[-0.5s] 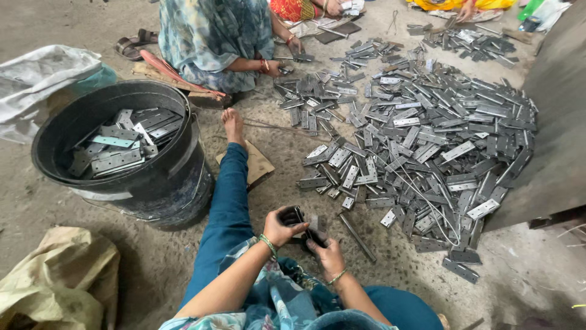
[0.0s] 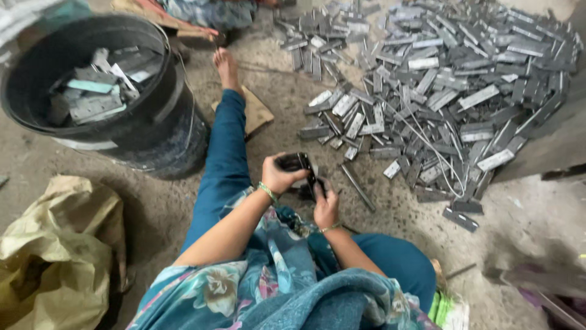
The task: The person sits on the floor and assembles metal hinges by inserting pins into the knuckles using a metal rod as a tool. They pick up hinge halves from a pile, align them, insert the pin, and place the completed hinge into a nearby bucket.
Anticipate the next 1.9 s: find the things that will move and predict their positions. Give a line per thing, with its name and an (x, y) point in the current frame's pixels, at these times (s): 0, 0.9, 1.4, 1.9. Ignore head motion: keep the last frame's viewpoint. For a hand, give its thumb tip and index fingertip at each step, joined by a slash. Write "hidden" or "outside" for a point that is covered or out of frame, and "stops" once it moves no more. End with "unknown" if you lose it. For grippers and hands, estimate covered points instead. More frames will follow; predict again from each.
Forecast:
dark metal hinge: (304, 172) (304, 172) (96, 27) hidden
metal rod tool: (357, 187) (357, 187) (357, 187) (351, 175)
left hand: (305, 173)/(301, 162) (299, 174)/(295, 161) (135, 34)/(78, 18) (143, 148)/(70, 104)
right hand: (318, 186)/(316, 181) (313, 181)/(309, 181) (323, 177)/(320, 172) (353, 179)/(358, 172)

